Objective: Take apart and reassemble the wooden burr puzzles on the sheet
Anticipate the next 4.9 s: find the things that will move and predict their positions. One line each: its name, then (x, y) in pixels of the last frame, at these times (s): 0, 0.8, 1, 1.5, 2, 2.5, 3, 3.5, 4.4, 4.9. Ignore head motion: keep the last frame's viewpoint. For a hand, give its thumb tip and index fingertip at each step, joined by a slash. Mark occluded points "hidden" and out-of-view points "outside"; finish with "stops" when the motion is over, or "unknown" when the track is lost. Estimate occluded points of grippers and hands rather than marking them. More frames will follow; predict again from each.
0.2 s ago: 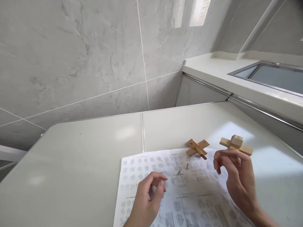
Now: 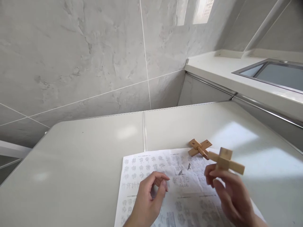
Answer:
light wooden burr puzzle: (224, 161) (180, 205) (176, 200) (184, 217) (183, 212) (182, 204) (184, 208) (186, 209) (188, 213) (180, 204)
left hand: (166, 180)/(169, 185) outside/(181, 191) outside/(175, 180) outside/(181, 187) outside/(181, 194) outside/(182, 187) outside/(182, 190) outside/(185, 190) outside/(189, 194) outside/(176, 184)
right hand: (214, 180)/(209, 177) (193, 224)/outside (200, 202)/(190, 206) (194, 212)/outside (183, 215)/(193, 220) (183, 208)/(185, 204) (192, 199)/(182, 209) (192, 201)/(190, 213) (205, 218)/(175, 185) (201, 216)/(180, 192)

